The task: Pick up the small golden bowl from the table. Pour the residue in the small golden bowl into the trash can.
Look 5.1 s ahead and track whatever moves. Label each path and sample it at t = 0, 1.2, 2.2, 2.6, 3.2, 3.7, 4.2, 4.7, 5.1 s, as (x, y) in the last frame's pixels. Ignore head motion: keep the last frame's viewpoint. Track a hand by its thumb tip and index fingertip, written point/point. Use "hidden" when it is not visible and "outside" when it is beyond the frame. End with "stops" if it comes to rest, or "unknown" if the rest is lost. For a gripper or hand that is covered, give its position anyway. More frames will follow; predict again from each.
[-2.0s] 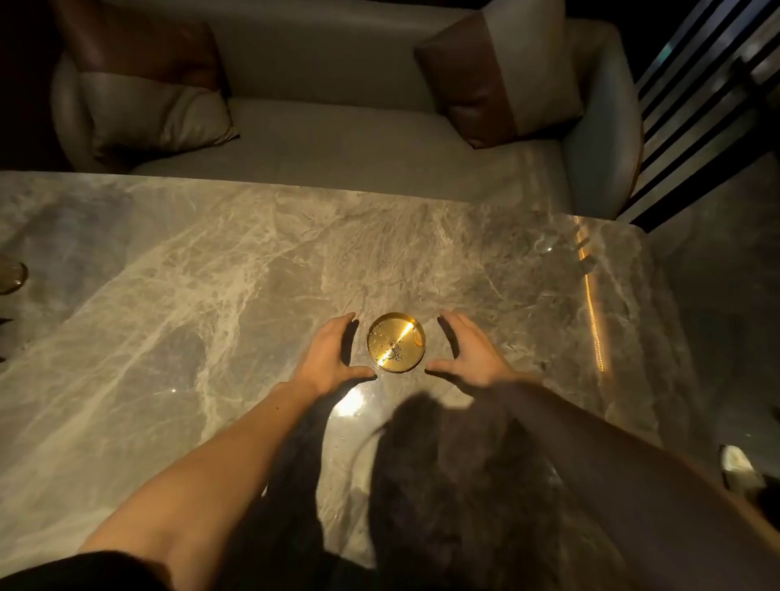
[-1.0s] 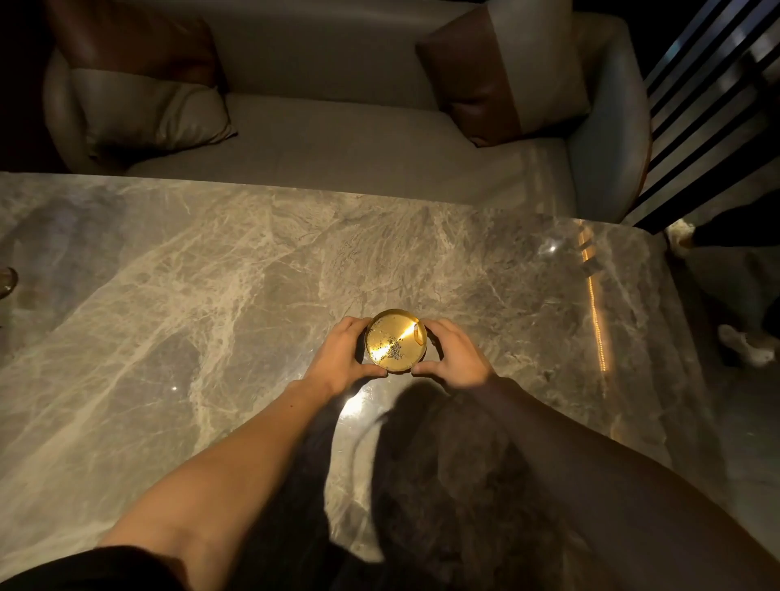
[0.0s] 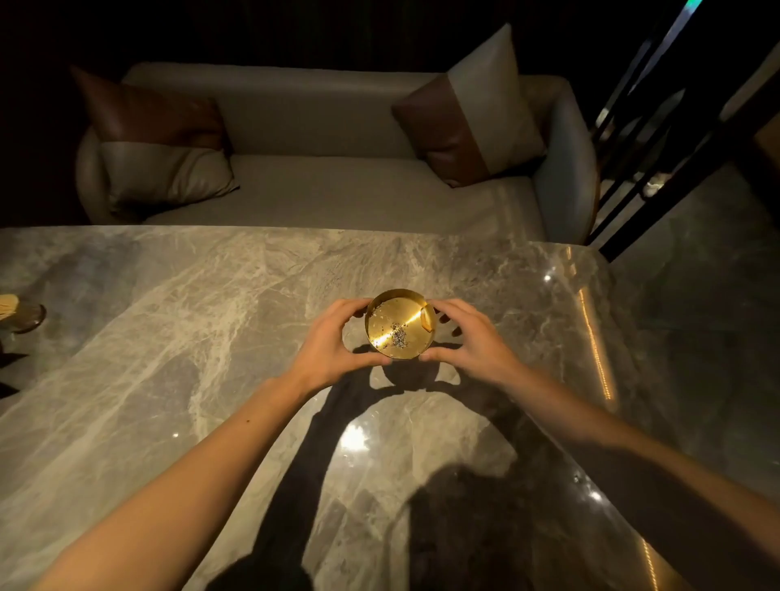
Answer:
small golden bowl: (400, 324) (499, 328) (725, 368) (769, 383) (739, 411) (691, 427) (643, 441) (625, 438) (615, 442)
small curved orange scrap: (425, 318) (528, 324) (743, 366) outside (753, 411) (702, 423) (651, 435) (633, 434) (623, 439)
left hand: (393, 363)/(376, 302) (485, 376)/(468, 299) (729, 417)/(692, 342) (775, 425)/(736, 359) (751, 439)/(707, 391) (706, 452)/(670, 418) (663, 465)/(624, 434) (642, 455)/(608, 429) (626, 456)/(602, 436)
right hand: (416, 358)/(423, 302) (521, 371)/(529, 302) (760, 412)/(736, 347) outside (774, 438)/(750, 402) (716, 446)/(698, 418) (667, 455)/(650, 432) (645, 451)/(632, 431) (633, 451)/(622, 437)

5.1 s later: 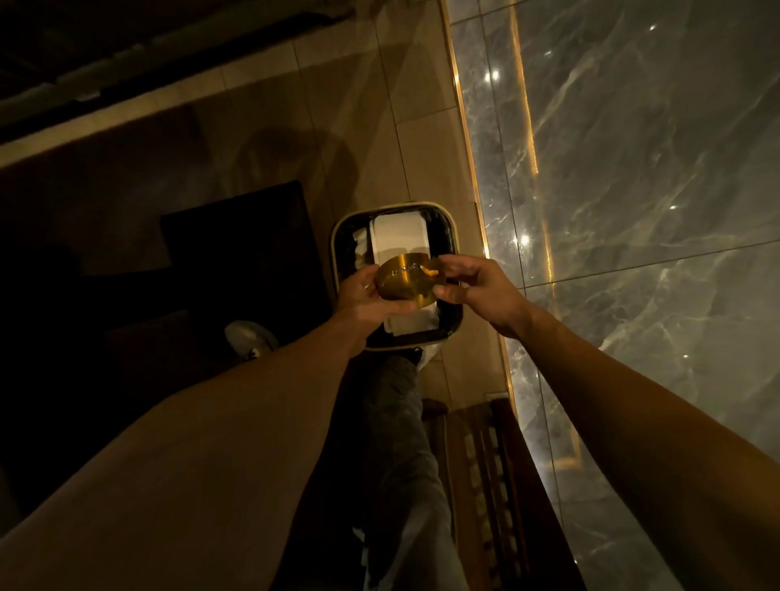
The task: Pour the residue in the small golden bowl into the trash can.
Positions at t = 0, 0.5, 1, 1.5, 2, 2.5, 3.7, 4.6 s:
small curved orange scrap: (429, 271) (417, 259) (407, 249) (398, 241) stops
left hand: (417, 308)/(394, 272) (405, 300)/(386, 273) (405, 284)/(398, 277) (406, 284)/(398, 277) (404, 271)/(399, 277) (398, 264)/(385, 268) (410, 314)/(399, 253) (418, 308)/(401, 245)
right hand: (438, 292)/(431, 265) (421, 286)/(423, 269) (420, 269)/(422, 272) (421, 268)/(422, 272) (418, 261)/(420, 273) (420, 253)/(428, 267) (436, 252)/(440, 274) (450, 314)/(423, 270)

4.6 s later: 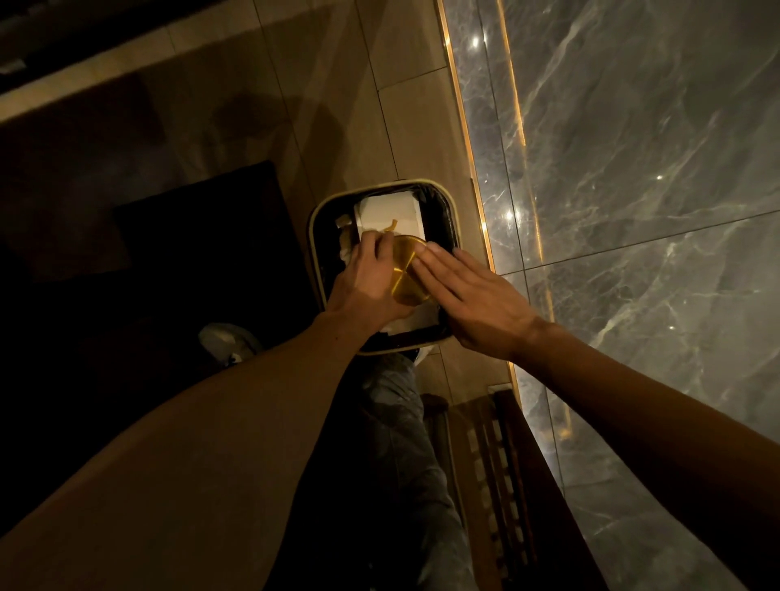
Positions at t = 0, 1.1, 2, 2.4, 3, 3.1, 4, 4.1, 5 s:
small golden bowl: (401, 271) (399, 273) (396, 279) (399, 282) (398, 281) (399, 282) (396, 280) (395, 283) (443, 321)
left hand: (416, 307)/(393, 232) (414, 309)/(381, 238) (411, 317)/(379, 248) (413, 320)/(381, 248) (413, 317)/(382, 246) (414, 317)/(383, 247) (409, 317)/(374, 245) (407, 320)/(368, 246) (483, 338)/(418, 276)
right hand: (454, 312)/(421, 262) (454, 314)/(413, 269) (450, 313)/(406, 274) (453, 312)/(407, 275) (424, 332)/(409, 277) (422, 329)/(409, 277) (431, 310)/(412, 267) (430, 308)/(423, 259) (512, 306)/(486, 280)

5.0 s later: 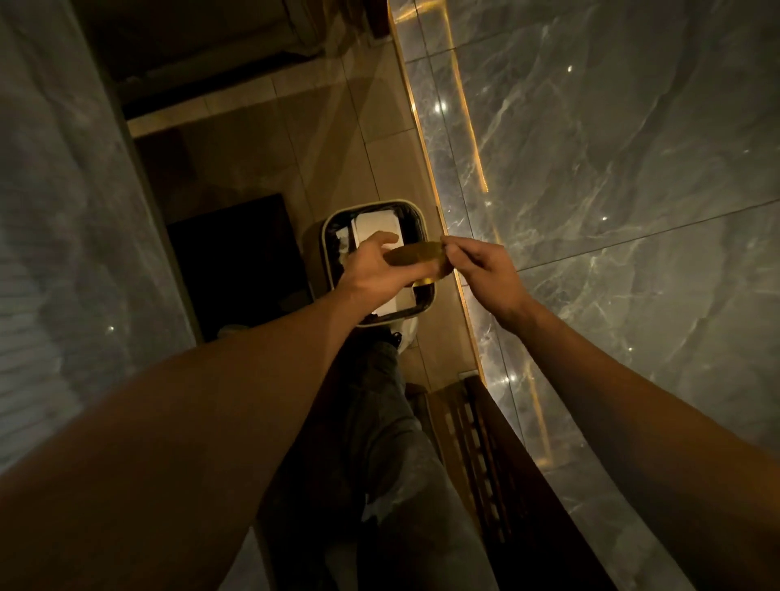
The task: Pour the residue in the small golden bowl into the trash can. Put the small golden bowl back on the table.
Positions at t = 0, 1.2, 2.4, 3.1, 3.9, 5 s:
small golden bowl: (417, 261) outside outside outside outside outside
left hand: (438, 262)/(402, 241) outside outside outside outside outside
right hand: (452, 247)/(439, 237) outside/(30, 82) outside outside outside outside

